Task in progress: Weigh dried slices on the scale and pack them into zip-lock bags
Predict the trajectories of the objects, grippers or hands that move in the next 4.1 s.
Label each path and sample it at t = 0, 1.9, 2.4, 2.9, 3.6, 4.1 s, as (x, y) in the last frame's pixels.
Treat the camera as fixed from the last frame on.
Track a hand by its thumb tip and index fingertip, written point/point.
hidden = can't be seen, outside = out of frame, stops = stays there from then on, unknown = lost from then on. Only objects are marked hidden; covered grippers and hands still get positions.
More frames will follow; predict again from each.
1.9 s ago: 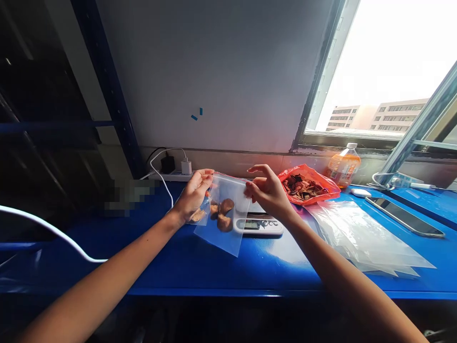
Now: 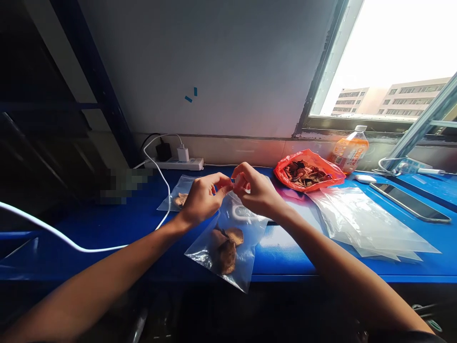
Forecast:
clear zip-lock bag with dried slices: (228, 241) (207, 184) stops
handful of brown dried slices: hidden (301, 158) (262, 180) (258, 186) stops
right hand: (239, 192)/(234, 180) (303, 164)/(298, 162) (270, 179)/(259, 180) (270, 173)/(266, 170) (275, 183)/(276, 185) (288, 179)/(289, 183)

